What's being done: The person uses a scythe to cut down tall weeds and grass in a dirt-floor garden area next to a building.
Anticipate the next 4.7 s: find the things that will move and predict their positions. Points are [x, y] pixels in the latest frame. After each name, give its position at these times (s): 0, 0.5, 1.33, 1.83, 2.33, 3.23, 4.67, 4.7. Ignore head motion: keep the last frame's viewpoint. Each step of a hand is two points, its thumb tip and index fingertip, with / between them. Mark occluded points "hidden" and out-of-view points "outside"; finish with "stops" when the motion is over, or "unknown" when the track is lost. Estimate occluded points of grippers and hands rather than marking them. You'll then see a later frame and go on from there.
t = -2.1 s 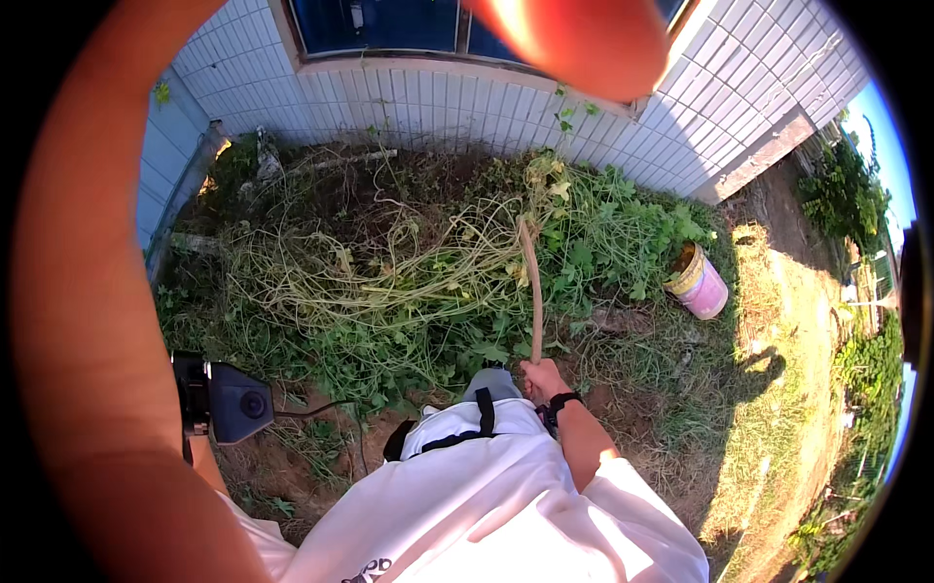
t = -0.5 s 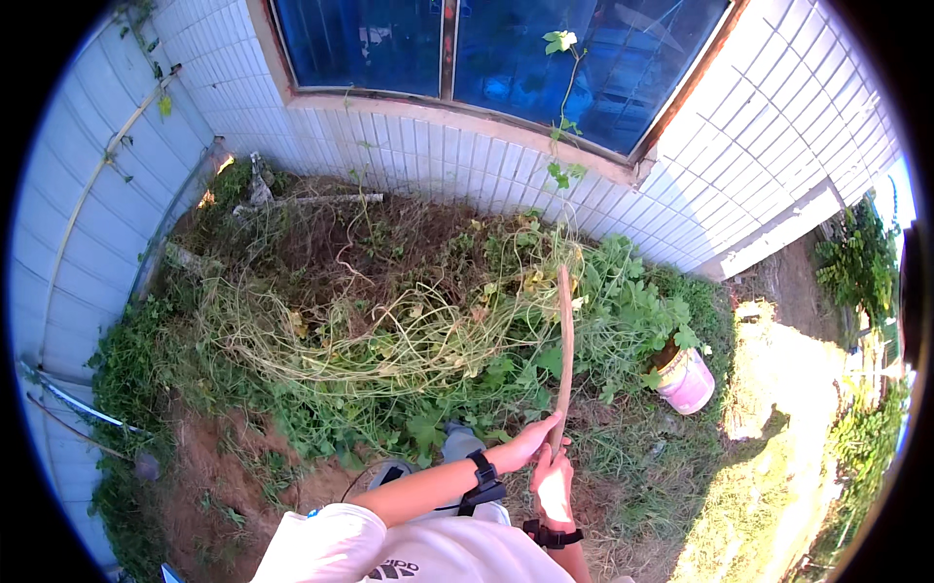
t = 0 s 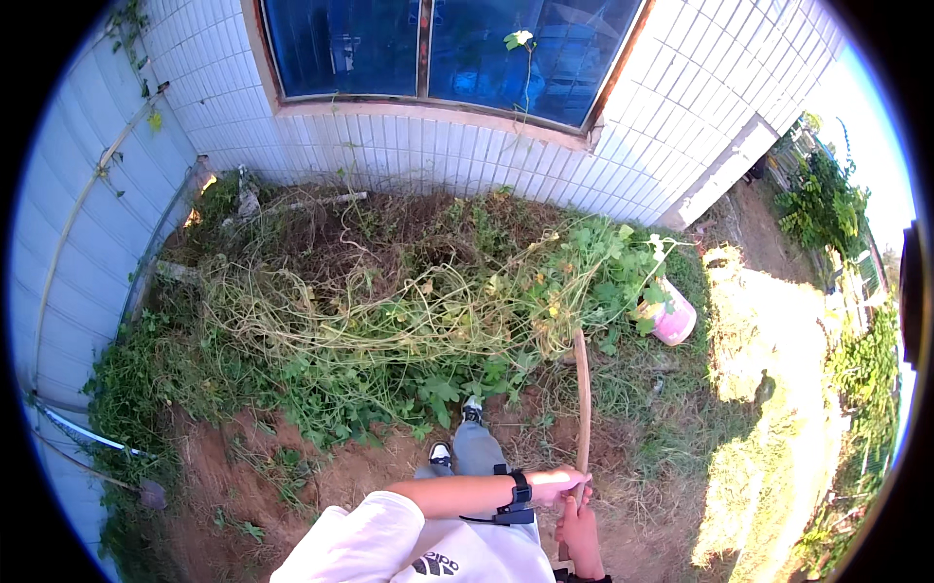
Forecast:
wooden-handled scythe: [585, 401] [598, 400] [681, 365] [674, 169] [481, 306] [581, 368] [507, 302] [513, 306]
left hand: [591, 473]/[588, 483] [369, 446]/[380, 445] [361, 455]/[370, 458] [414, 461]/[419, 463] [475, 462]/[473, 463] [448, 489]/[452, 491] [441, 443]/[442, 444] [441, 440]/[440, 441]
right hand: [572, 497]/[565, 513] [596, 459]/[587, 472] [664, 399]/[651, 410] [650, 204]/[645, 210] [488, 349]/[495, 363] [610, 432]/[615, 446] [543, 355]/[555, 362] [546, 363]/[558, 370]

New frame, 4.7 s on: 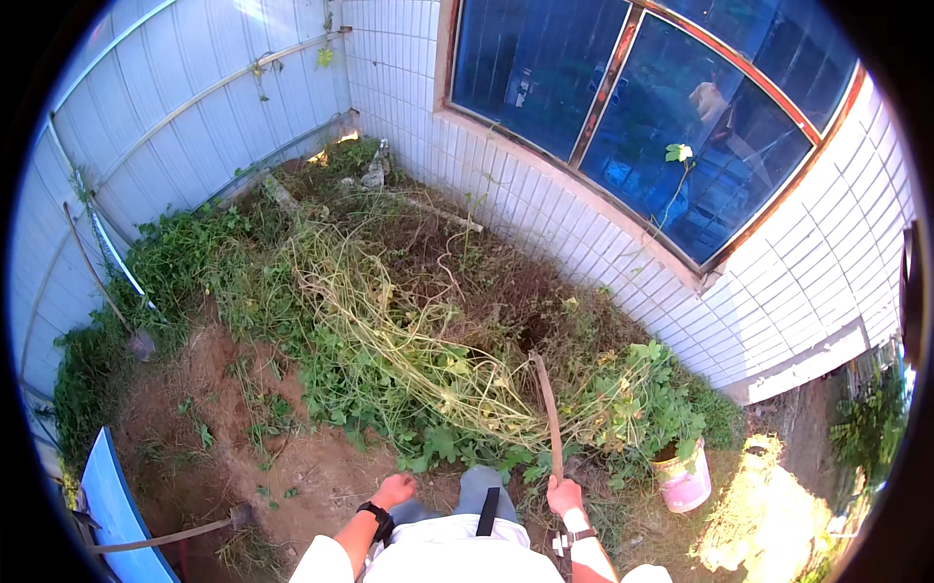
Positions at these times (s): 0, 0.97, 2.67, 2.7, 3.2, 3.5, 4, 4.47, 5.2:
wooden-handled scythe: [552, 412] [499, 543] [587, 333] [577, 330] [497, 331] [477, 347] [420, 331] [288, 236] [290, 338]
left hand: [415, 485]/[414, 486] outside [283, 474]/[285, 478] [281, 469]/[283, 474] [273, 440]/[275, 442] [262, 414]/[265, 420] [250, 408]/[253, 415] [220, 367]/[226, 360] [211, 362]/[229, 386]
right hand: [549, 478]/[555, 489] outside [516, 358]/[510, 373] [514, 354]/[509, 370] [461, 335]/[461, 354] [450, 351]/[448, 364] [396, 335]/[392, 354] [282, 276]/[292, 281] [293, 345]/[301, 344]

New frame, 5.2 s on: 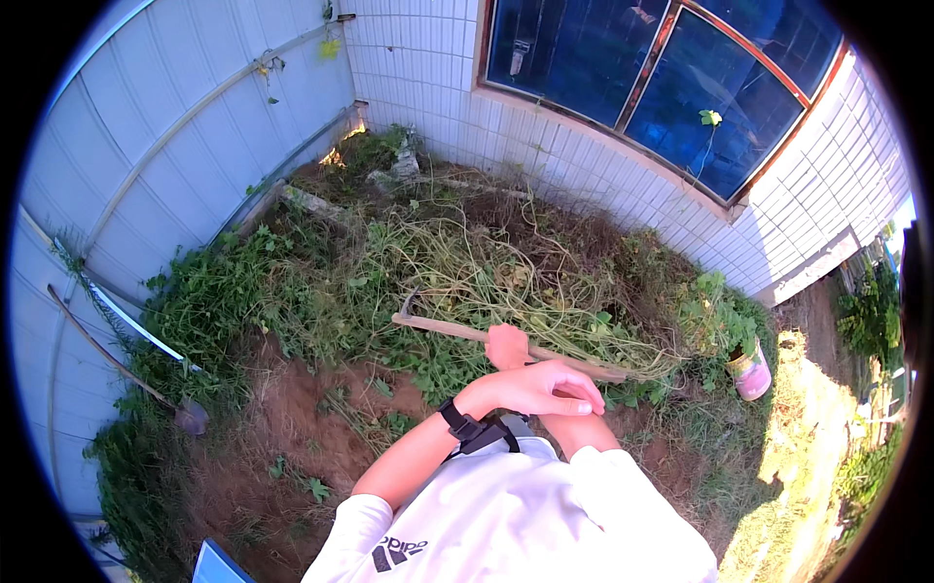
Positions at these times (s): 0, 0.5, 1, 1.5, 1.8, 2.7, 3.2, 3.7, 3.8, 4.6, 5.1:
wooden-handled scythe: [479, 337] [499, 259] [542, 335] [611, 323] [604, 352] [827, 230] [705, 158] [713, 421] [712, 416] [750, 308] [719, 319]
left hand: [585, 373]/[595, 389] [517, 371]/[516, 373] [484, 417]/[472, 418] [589, 421]/[580, 404] [562, 422]/[563, 421] [501, 484]/[502, 487] [568, 466]/[566, 468] [610, 443]/[606, 447] [606, 444]/[600, 450] [614, 477]/[612, 478] [667, 490]/[663, 488]
right hand: [489, 343]/[494, 339] [493, 280]/[497, 289] [534, 401]/[528, 411] [568, 392]/[560, 396] [604, 397]/[603, 405] [800, 276]/[791, 275] [725, 239]/[730, 240] [706, 466]/[702, 479] [703, 464]/[698, 477] [754, 374]/[750, 380] [717, 336]/[716, 350]

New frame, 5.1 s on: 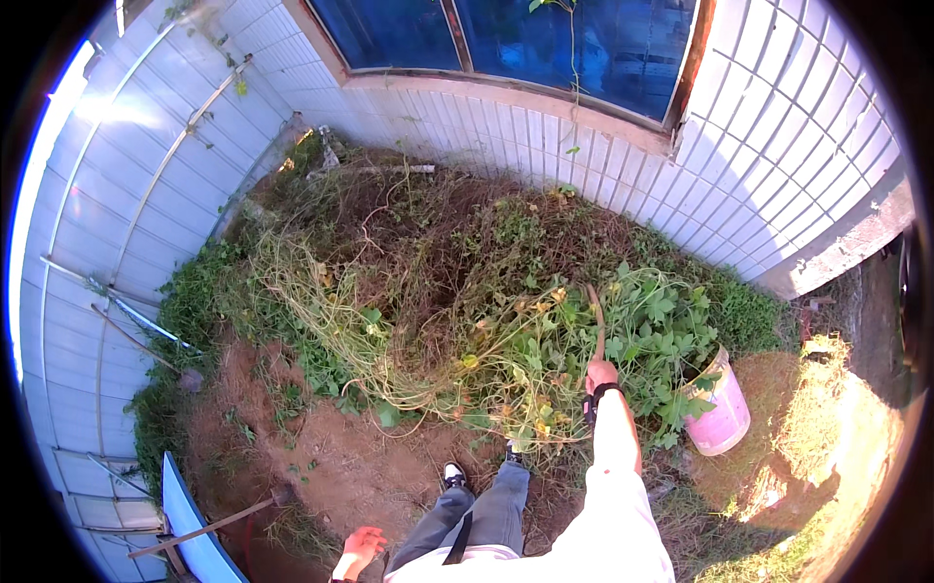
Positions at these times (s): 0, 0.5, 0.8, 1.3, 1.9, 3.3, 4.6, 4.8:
wooden-handled scythe: [600, 324] [614, 423] [634, 508] [654, 481] [594, 289] [637, 572] [457, 410] [493, 549]
left hand: [376, 541]/[381, 536] [420, 548]/[426, 545] [446, 560]/[451, 557] [456, 569]/[462, 566] [410, 567]/[415, 566] [345, 536]/[350, 539] [326, 493]/[333, 495] [327, 471]/[333, 474]
right hand: [591, 354]/[586, 376] [599, 486]/[593, 509] outside [640, 556]/[634, 569] [608, 355]/[616, 368] outside [443, 497]/[438, 512] outside

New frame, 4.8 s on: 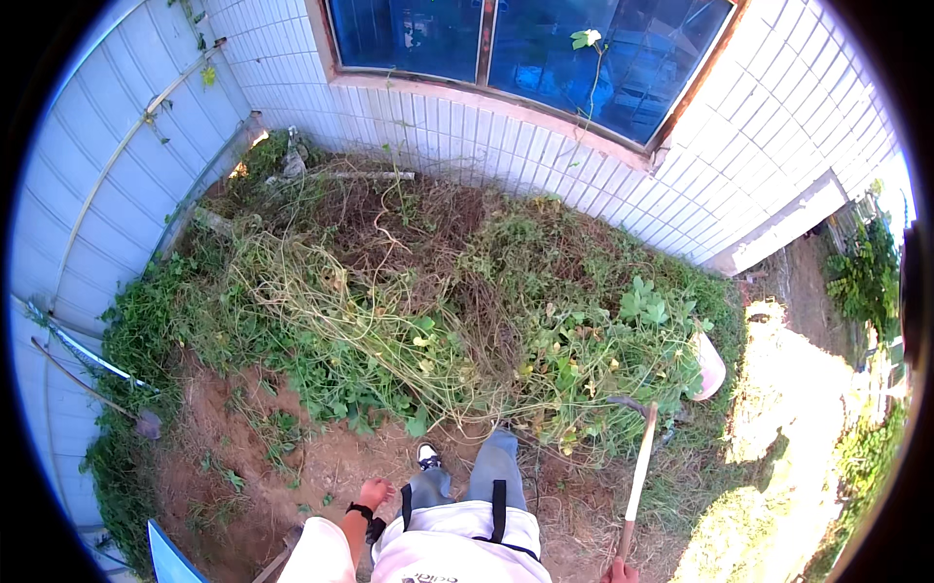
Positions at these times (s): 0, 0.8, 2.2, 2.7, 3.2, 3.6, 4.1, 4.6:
wooden-handled scythe: [639, 474] [719, 373] [643, 439] [626, 302] [570, 303] [600, 361] [613, 450] [703, 350]
left hand: [385, 484]/[391, 485] [352, 508]/[355, 510] [368, 480]/[372, 484] [388, 487]/[391, 484] [411, 472]/[410, 475] [388, 455]/[393, 456] [353, 482]/[355, 487] [370, 498]/[375, 499]
right hand: [611, 551]/[606, 561] [663, 341]/[658, 350] [602, 508]/[593, 512] [578, 316]/[578, 325] [554, 334]/[549, 342] [583, 403]/[576, 414] [569, 530]/[558, 546] [643, 326]/[631, 332]

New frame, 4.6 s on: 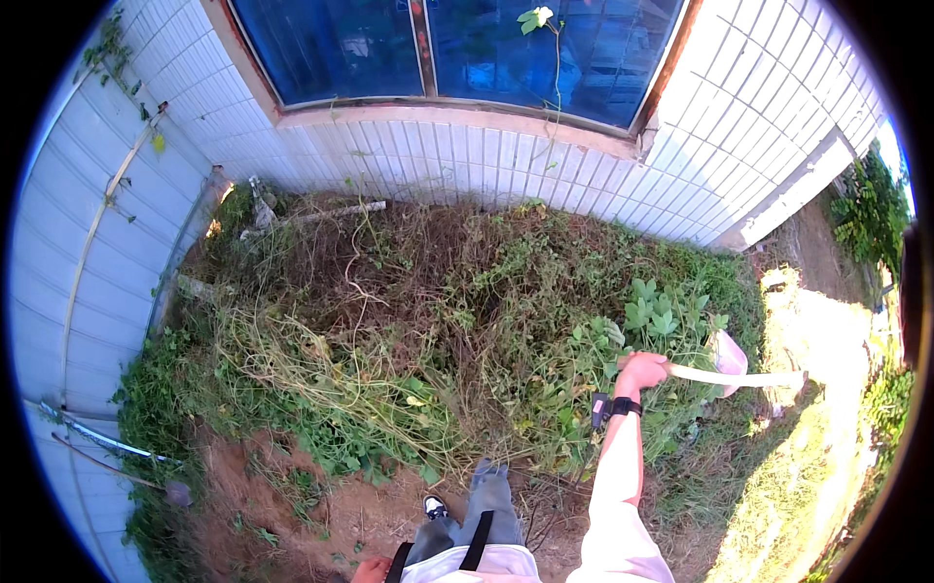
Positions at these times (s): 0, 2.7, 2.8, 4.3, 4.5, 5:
wooden-handled scythe: [730, 379] [396, 386] [394, 388] [371, 446] [399, 452] [536, 305]
left hand: [387, 561]/[393, 560] [291, 522]/[298, 523] [296, 523]/[301, 523] [300, 537]/[301, 535] [308, 531]/[310, 528] [302, 466]/[310, 464]
right hand: [661, 357]/[648, 364] [368, 450]/[378, 448] [396, 449]/[403, 451] [376, 497]/[381, 506] [405, 505]/[413, 519] [475, 403]/[487, 412]

